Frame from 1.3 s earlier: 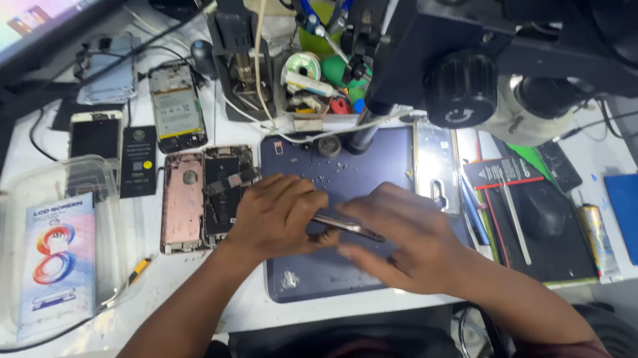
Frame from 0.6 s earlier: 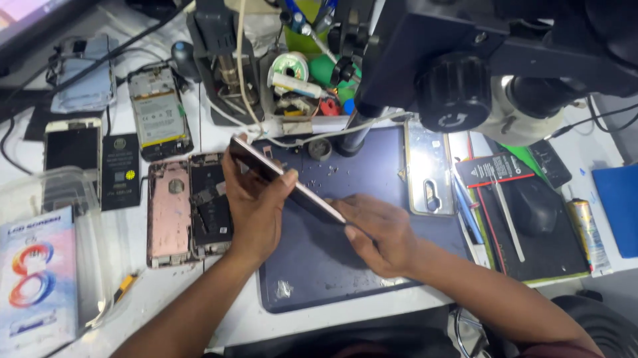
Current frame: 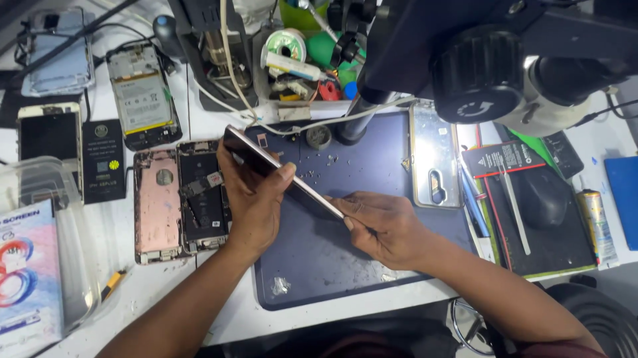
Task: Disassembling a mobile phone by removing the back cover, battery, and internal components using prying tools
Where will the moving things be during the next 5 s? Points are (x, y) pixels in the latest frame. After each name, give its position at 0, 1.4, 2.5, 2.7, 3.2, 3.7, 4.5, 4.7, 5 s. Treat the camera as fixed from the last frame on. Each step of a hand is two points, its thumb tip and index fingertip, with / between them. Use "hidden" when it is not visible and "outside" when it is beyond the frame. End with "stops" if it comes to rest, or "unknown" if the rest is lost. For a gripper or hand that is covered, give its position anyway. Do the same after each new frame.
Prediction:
black-screen smartphone body with white battery: (283, 175) (281, 195) (315, 226) (315, 228) (308, 226) (276, 187) (285, 180) stops
pale gold phone back frame: (289, 175) (302, 176) (319, 216) (319, 217) (308, 208) (295, 181) stops
left hand: (292, 169)/(241, 135) (324, 203)/(246, 147) (345, 229)/(298, 181) (348, 230)/(305, 181) (359, 239)/(306, 186) (313, 192)/(233, 125) (303, 178)/(246, 127) stops
right hand: (348, 218)/(333, 203) (326, 197)/(318, 183) (353, 253)/(322, 218) (348, 247)/(364, 256) (319, 217)/(377, 230) (354, 205)/(344, 211) (344, 166)/(331, 176) (345, 166)/(335, 181) (344, 168)/(333, 185)

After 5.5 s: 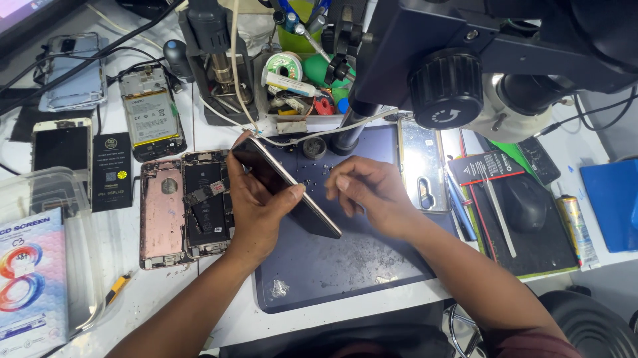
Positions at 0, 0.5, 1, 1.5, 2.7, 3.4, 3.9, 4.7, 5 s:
black-screen smartphone body with white battery: (286, 187) (322, 240) (292, 178) (281, 179) (283, 182) (282, 187) (287, 194) stops
pale gold phone back frame: (294, 183) (332, 247) (297, 173) (290, 167) (293, 176) (296, 184) (307, 195) stops
left hand: (302, 185)/(246, 134) (340, 257)/(329, 219) (287, 162)/(260, 141) (280, 151)/(246, 144) (295, 167)/(242, 144) (315, 197)/(246, 136) (317, 208)/(259, 141) (313, 201)/(250, 136) (315, 202)/(252, 138)
right hand: (339, 179)/(329, 188) (325, 266)/(329, 225) (322, 216)/(325, 198) (330, 222)/(320, 184) (338, 226)/(321, 191) (340, 237)/(327, 236) (335, 247)/(334, 249) (335, 232)/(319, 232) (335, 229)/(318, 226)

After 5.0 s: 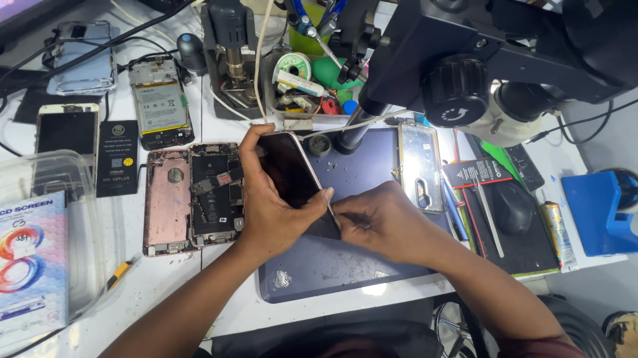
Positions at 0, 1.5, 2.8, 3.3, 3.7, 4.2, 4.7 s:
black-screen smartphone body with white battery: (297, 181) (314, 203) (339, 217) (329, 210) (322, 200) (312, 199) (302, 204)
pale gold phone back frame: (317, 182) (321, 177) (341, 204) (336, 206) (337, 183) (329, 193) (321, 196)
left hand: (325, 193)/(269, 128) (334, 216)/(309, 158) (337, 211)/(320, 177) (347, 218)/(311, 148) (331, 205)/(277, 139) (270, 164)/(309, 151) (281, 160)/(333, 162)
right hand: (341, 219)/(325, 217) (349, 189)/(345, 192) (374, 220)/(359, 205) (378, 235)/(366, 211) (378, 240)/(375, 218) (351, 261)/(348, 242) (337, 259)/(336, 249)

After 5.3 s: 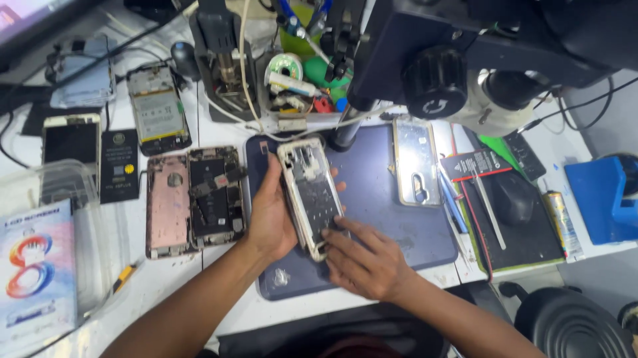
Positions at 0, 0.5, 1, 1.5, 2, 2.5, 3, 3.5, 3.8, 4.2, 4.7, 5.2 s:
black-screen smartphone body with white battery: (295, 206) (305, 206) (309, 206) (309, 209) (312, 211) (307, 210) (308, 210) (306, 213) (307, 211) (306, 212) (304, 210) (296, 214)
pale gold phone back frame: (312, 198) (311, 203) stops
small SIM card tray: hidden hidden hidden hidden hidden hidden hidden (336, 178) (338, 178) (338, 177) (346, 170) (366, 156)
left hand: (271, 157)/(323, 158) (265, 156)/(326, 165) (272, 161)/(329, 166) (273, 161)/(328, 166) (277, 162)/(332, 168) (270, 158)/(336, 167) (271, 159)/(336, 171) (266, 158)/(337, 169) (266, 159)/(335, 166) (266, 158)/(337, 166) (258, 157)/(332, 161) (274, 160)/(323, 158)
right hand: (328, 262)/(328, 248) (345, 169)/(344, 163) (333, 171)/(335, 176) (333, 176)/(336, 177) (337, 178)/(338, 184) (337, 179)/(336, 181) (331, 177)/(332, 182) (337, 175)/(336, 182) (338, 174)/(339, 179) (338, 172)/(343, 176) (356, 164)/(362, 164) (358, 174)/(360, 164)

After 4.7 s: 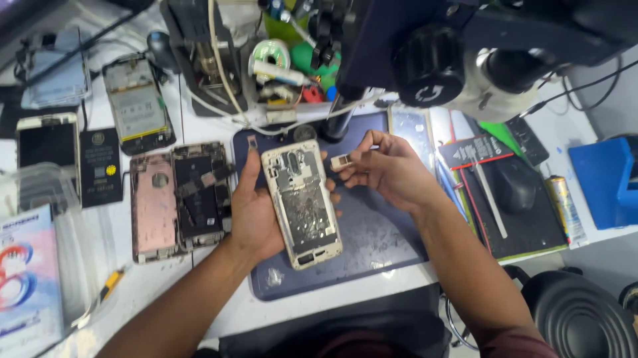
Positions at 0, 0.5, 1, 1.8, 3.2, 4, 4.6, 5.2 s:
black-screen smartphone body with white battery: (297, 206) (289, 210) (298, 199) (253, 171) (288, 191) (255, 166) (254, 166) (246, 163)
pale gold phone back frame: (302, 204) (308, 201) (352, 179) (345, 227) (346, 236) (337, 226) (344, 223) (341, 235)
small SIM card tray: (341, 161) (362, 146) stops
left hand: (245, 152)/(325, 153) (263, 154)/(316, 150) (273, 155)/(311, 148) (165, 128)/(264, 115) (217, 144)/(303, 138) (170, 134)/(255, 120) (168, 134)/(256, 121) (159, 134)/(247, 116)
right hand: (351, 154)/(358, 155) (353, 166)/(355, 155) (365, 200)/(364, 195) (366, 222)/(362, 207) (353, 220)/(347, 219) (352, 268)/(353, 200) (368, 254)/(354, 204) (357, 274)/(349, 206)

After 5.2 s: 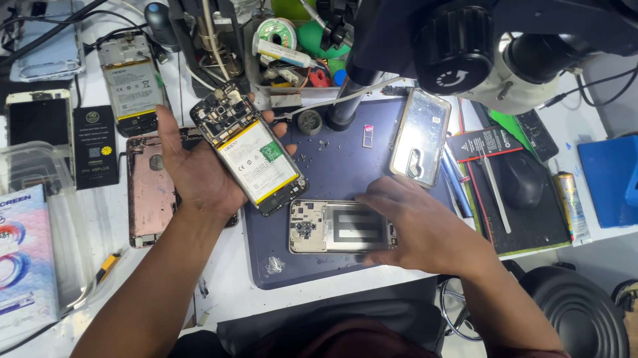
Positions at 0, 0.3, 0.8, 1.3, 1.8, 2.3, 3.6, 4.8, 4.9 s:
black-screen smartphone body with white battery: (248, 149) (246, 150) (257, 158) (275, 165) (279, 170) (328, 188) (335, 216) (341, 216) (341, 217)
pale gold phone back frame: (343, 227) (343, 228) (343, 228) (345, 233) (405, 147) (412, 151) stops
left hand: (156, 116)/(250, 99) (154, 115)/(249, 99) (173, 119)/(260, 112) (191, 121)/(285, 115) (206, 126)/(292, 120) (280, 170)/(311, 134) (320, 253)/(316, 183) stops
right hand: (359, 267)/(354, 197) (317, 189)/(317, 186) (343, 207)/(349, 212) (349, 267)/(342, 200) (400, 178)/(424, 130) (327, 246)/(358, 161) (339, 232)/(335, 200) (335, 232)/(327, 202) (335, 233)/(326, 203)

